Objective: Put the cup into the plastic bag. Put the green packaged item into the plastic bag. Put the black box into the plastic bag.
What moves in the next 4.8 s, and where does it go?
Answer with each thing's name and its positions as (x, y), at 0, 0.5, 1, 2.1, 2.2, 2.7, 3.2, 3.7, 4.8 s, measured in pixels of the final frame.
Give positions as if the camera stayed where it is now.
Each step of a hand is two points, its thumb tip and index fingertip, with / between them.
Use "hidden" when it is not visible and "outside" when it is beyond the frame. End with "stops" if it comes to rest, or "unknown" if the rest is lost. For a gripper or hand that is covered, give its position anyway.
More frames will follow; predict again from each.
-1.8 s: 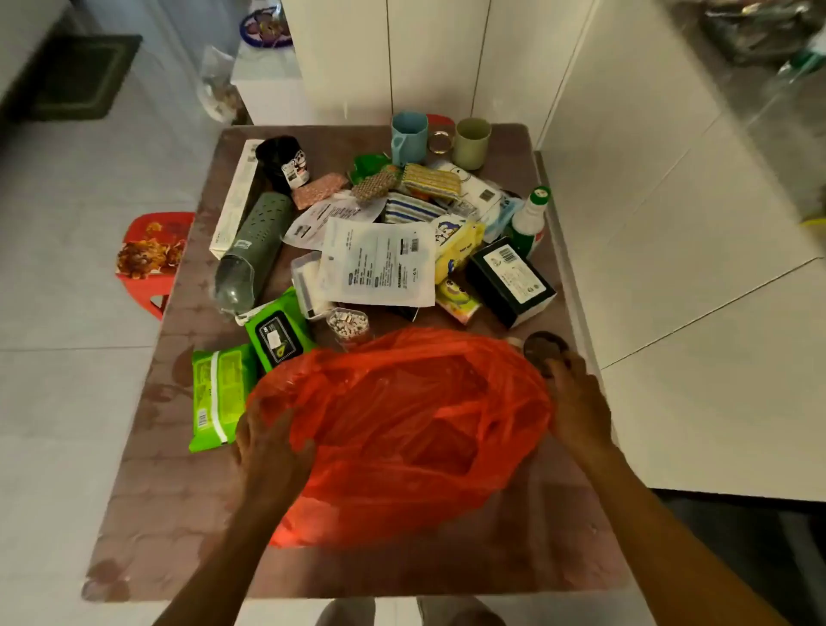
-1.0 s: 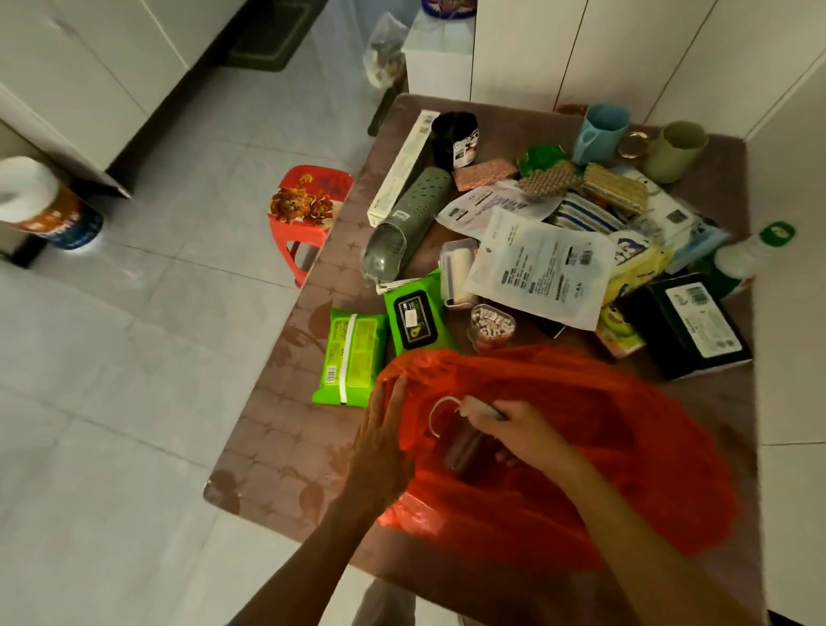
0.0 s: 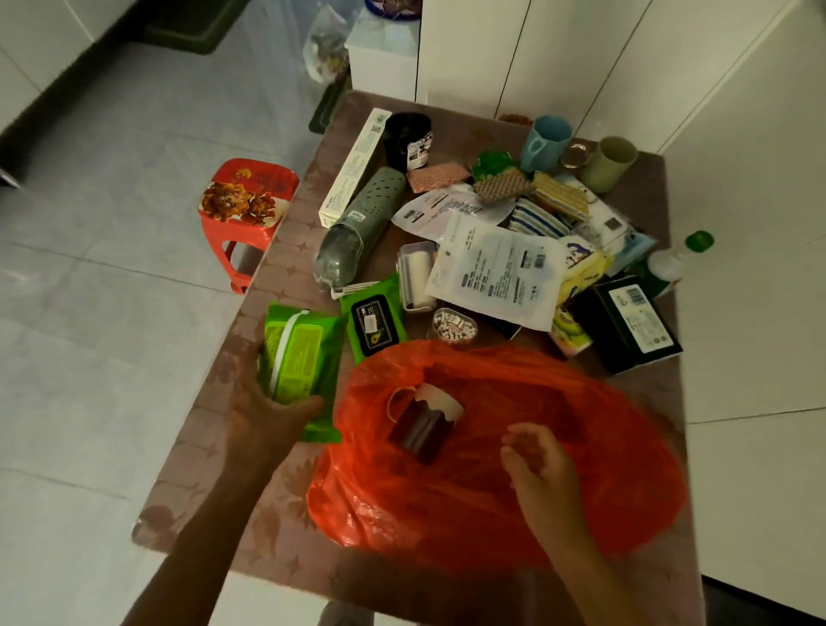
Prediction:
red plastic bag: (497, 454) (497, 454) (497, 454) (497, 454) (497, 454) (497, 454) (497, 454) (497, 454) (467, 469)
brown and white cup: (427, 419) (427, 419) (427, 419) (427, 419) (427, 419) (457, 414) (394, 422) (389, 507) (392, 496)
green wipes pack with white stripe: (301, 365) (529, 442) (511, 451) (510, 456) (505, 457) (491, 492) stops
green wipes pack with black lid: (374, 321) (374, 321) (377, 315) (538, 379) (540, 378) (504, 406) stops
black box with white label: (629, 323) (629, 323) (629, 323) (629, 323) (629, 323) (625, 317) (648, 354) (433, 422) (411, 426)
left hand: (328, 400)/(272, 340) (538, 480)/(503, 406) (399, 330)/(348, 320) (527, 411)/(518, 348) (521, 411)/(517, 349) (437, 447)/(439, 395) (414, 473)/(417, 450) (405, 526)/(419, 493) (387, 411)/(407, 368)
right hand: (501, 445)/(502, 430) (565, 460)/(571, 443) (506, 474)/(506, 467) (540, 427)/(541, 412) (527, 452)/(537, 438) (623, 359)/(664, 324) (634, 402)/(697, 363) (438, 469)/(451, 410) (437, 341)/(448, 309)

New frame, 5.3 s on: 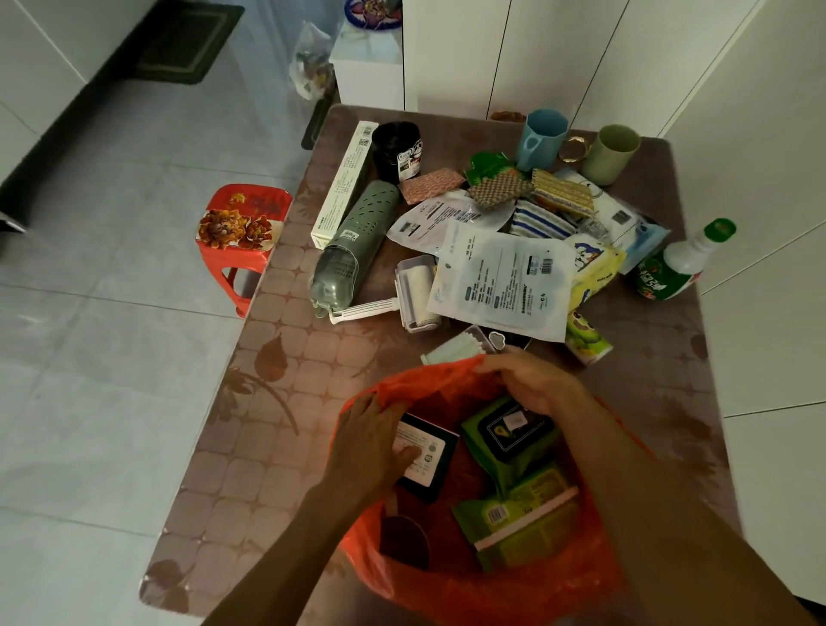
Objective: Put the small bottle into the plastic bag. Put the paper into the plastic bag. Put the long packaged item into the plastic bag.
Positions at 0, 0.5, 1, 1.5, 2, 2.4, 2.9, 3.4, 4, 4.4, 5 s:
red plastic bag: (478, 490) (477, 495) (473, 489) (473, 470) (475, 499) (476, 508) (525, 493) (504, 485) (523, 493) (547, 485) (551, 481)
black box with white label: (422, 456) (415, 453) (431, 474) stops
clear cotton swab jar: (462, 347) (505, 339) (441, 434) (474, 398) stops
white printed flat packet: (503, 281) (503, 281) (503, 281) (503, 273) (478, 461) (518, 481) stops
long cling film roll: (586, 339) (586, 339) (586, 339) (586, 339) (586, 339) (586, 339) (586, 339) (570, 327) (680, 395) (590, 324) (539, 387)
left hand: (419, 445)/(411, 392) (410, 436)/(386, 377) (394, 420)/(380, 357) (400, 427)/(382, 356) (374, 413)/(372, 349) (397, 415)/(409, 358) (391, 415)/(405, 369) (465, 427)/(478, 364) (435, 414)/(456, 412) (423, 413)/(440, 358) (459, 398)/(484, 344)
right hand: (469, 369)/(462, 360) (527, 345)/(506, 332) (441, 418)/(447, 419) (503, 318)/(497, 284) (515, 540)/(495, 506) (590, 422)/(588, 416) (670, 452)/(674, 397) (569, 351)/(589, 324) (750, 507)/(681, 463) (515, 431)/(516, 373) (590, 437)/(606, 391)

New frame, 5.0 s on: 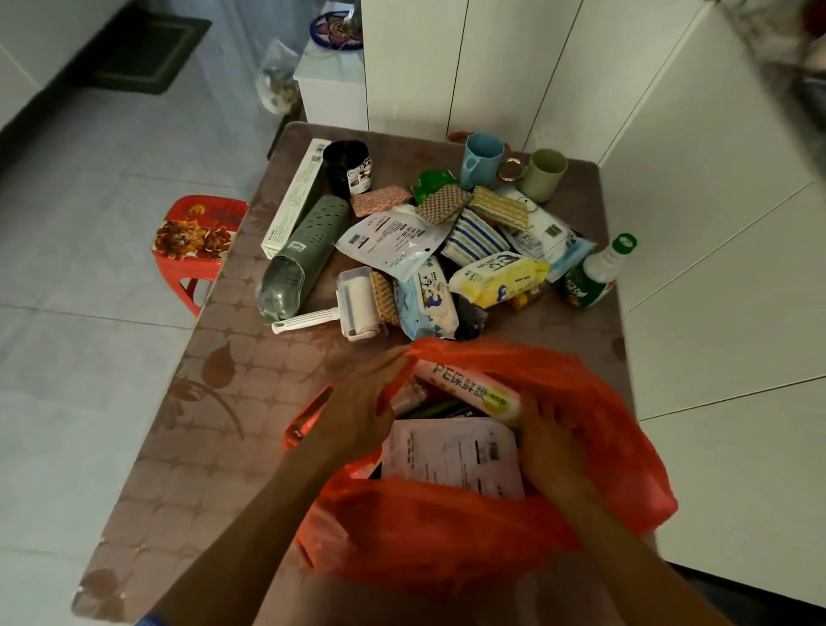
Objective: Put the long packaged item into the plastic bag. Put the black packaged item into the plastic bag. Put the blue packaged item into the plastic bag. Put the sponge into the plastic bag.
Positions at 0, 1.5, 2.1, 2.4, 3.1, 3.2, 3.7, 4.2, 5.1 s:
red plastic bag: (478, 471) (475, 466) (471, 478) (456, 463) (473, 471) (475, 473) (464, 471) (473, 461) (465, 469)
blue wipes pack: (426, 298) (426, 298) (429, 285) (488, 301) (452, 420) stops
tan woven sponge: (385, 297) (385, 297) (385, 297) (385, 297) (385, 297) (385, 297) (408, 273) (410, 343) (414, 503)
white lint roller with clear case: (357, 305) (357, 305) (357, 305) (357, 305) (357, 305) (357, 305) (357, 305) (357, 305) (377, 288)
left hand: (388, 396)/(410, 346) (381, 391)/(399, 348) (358, 429)/(380, 361) (374, 405)/(380, 337) (348, 436)/(347, 386) (347, 428)/(342, 385) (353, 448)/(354, 386) (348, 451)/(381, 397) (361, 541)/(341, 418)
right hand: (516, 431)/(531, 388) (483, 340)/(490, 336) (430, 296)/(443, 268) (490, 351)/(502, 280) (424, 353)/(416, 348) (392, 312)/(392, 295) (426, 269)/(416, 254) (422, 491)/(404, 484) (361, 325)/(398, 284)

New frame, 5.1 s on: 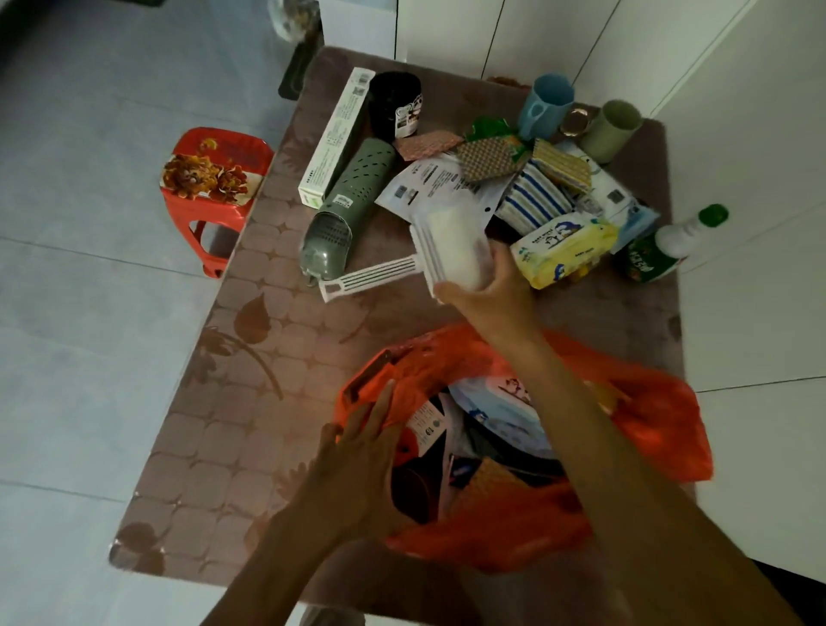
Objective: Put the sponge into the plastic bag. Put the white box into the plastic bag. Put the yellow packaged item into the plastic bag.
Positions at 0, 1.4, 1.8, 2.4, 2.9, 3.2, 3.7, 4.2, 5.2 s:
red plastic bag: (516, 445) (496, 422) (497, 424) (497, 424) (500, 415) (524, 421) (528, 433) (496, 449) (483, 410)
white lint roller with clear case: (452, 247) (524, 473) stops
yellow wipes pack: (564, 249) (564, 249) (564, 249) (568, 249) (571, 235) (521, 291) (471, 333) (490, 328) (490, 328)
left hand: (432, 520)/(406, 389) (420, 321)/(463, 274) (462, 353)/(465, 320) (451, 359)/(449, 297) (446, 338)/(417, 279) (430, 311)/(428, 240) (432, 348)/(465, 286) (437, 347)/(446, 308) (423, 384)/(467, 338)
right hand: (434, 288)/(473, 244) (714, 359)/(687, 362) (578, 425)/(562, 398) (566, 246)/(574, 256) (554, 228)/(590, 227) (543, 325)/(526, 258) (481, 364)/(480, 320) (641, 393)/(644, 351) (589, 377)/(558, 340)

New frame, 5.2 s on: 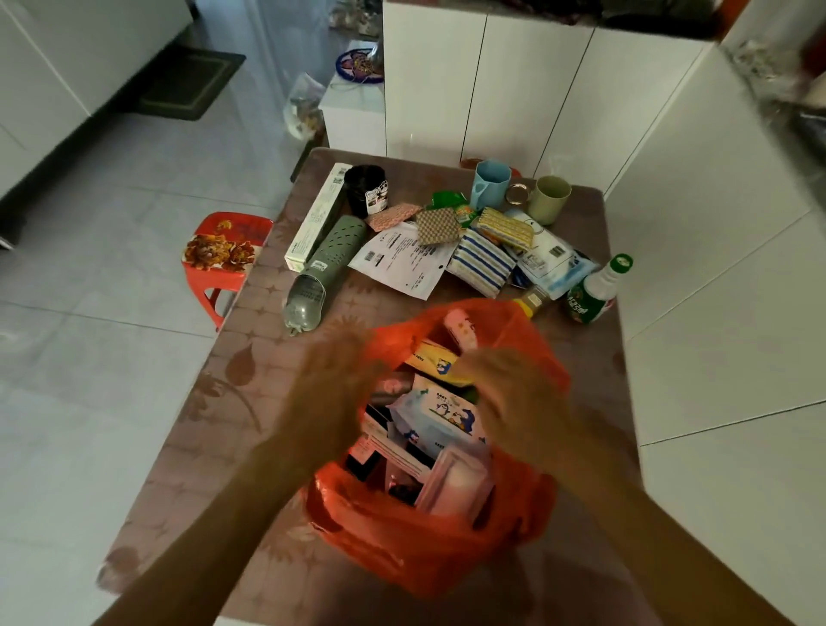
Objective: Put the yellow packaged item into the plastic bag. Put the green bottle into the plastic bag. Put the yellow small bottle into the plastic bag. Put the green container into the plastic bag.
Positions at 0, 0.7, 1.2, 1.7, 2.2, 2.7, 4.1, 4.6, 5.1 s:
blue wipes pack: (441, 418) (460, 424) (472, 435) (469, 461) (447, 460) (445, 454) (427, 428) stops
green and white bottle: (598, 290) (598, 290) (575, 279) (478, 398) (474, 430) (490, 432) stops
small bottle with yellow cap: (529, 302) (529, 302) (529, 302) (529, 302) (529, 302) (502, 302) (377, 404) stops
green perforated container with clear lid: (324, 272) (324, 272) (324, 272) (324, 272) (324, 272) (324, 272) (328, 261) (415, 379) (403, 457)
left hand: (357, 403)/(390, 364) (450, 376)/(452, 345) (469, 397)/(474, 380) (456, 432)/(454, 430) (431, 406)/(439, 396) (421, 395)/(433, 379) (329, 294)/(300, 275) (391, 411)/(398, 343) (309, 382)/(305, 377)
right hand: (482, 391)/(459, 362) (578, 312)/(598, 301) (573, 264)/(584, 257) (452, 372)/(456, 356) (458, 392)/(452, 381) (492, 313)/(505, 283) (432, 364)/(425, 353) (434, 414)/(422, 327) (385, 490)/(397, 413)

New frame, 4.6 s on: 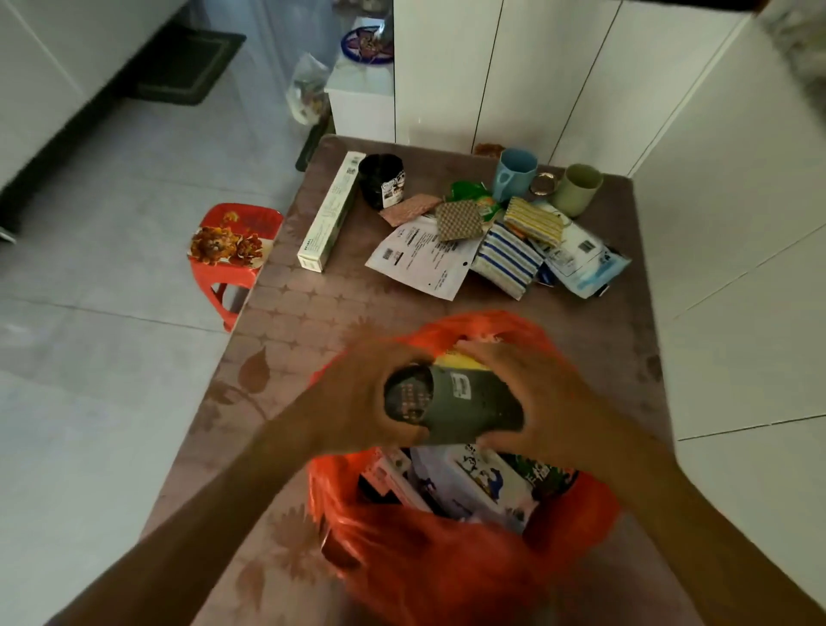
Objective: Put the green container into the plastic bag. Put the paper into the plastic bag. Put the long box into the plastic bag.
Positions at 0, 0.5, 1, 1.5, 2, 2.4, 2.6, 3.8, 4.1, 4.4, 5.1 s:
red plastic bag: (465, 478) (467, 467) (461, 453) (461, 453) (456, 479) (445, 465) (459, 454) (483, 414) (483, 414) (483, 414) (472, 430)
green perforated container with clear lid: (454, 400) (436, 480) (441, 476) (441, 476) (441, 476) (441, 476) (441, 476) (465, 404) (484, 427) stops
white packet with pink pad: (425, 258) (425, 258) (425, 258) (416, 251) (476, 295) (480, 418) (480, 418) (480, 418) hidden hidden hidden
long white and green box: (332, 210) (332, 210) (332, 210) (332, 210) (332, 210) (332, 210) (332, 210) (332, 210) (332, 210) (334, 209) (532, 313)
left hand: (430, 439)/(433, 360) (335, 402)/(330, 396) (364, 305)/(353, 292) (389, 294)/(387, 288) (442, 289)/(464, 273) (407, 364)/(385, 328) (396, 318)/(406, 335) (389, 334)/(370, 311) (339, 246)/(311, 215) (331, 251)/(311, 251) (386, 401)/(363, 326)
right hand: (475, 440)/(460, 341) (418, 516)/(427, 430) (437, 339)/(437, 333) (424, 272)/(430, 276) (508, 355)/(520, 350) (567, 397)/(558, 392) (602, 343)/(580, 359) (445, 392)/(447, 347) (419, 315)/(422, 294) (453, 340)/(451, 330) (477, 359)/(500, 301)

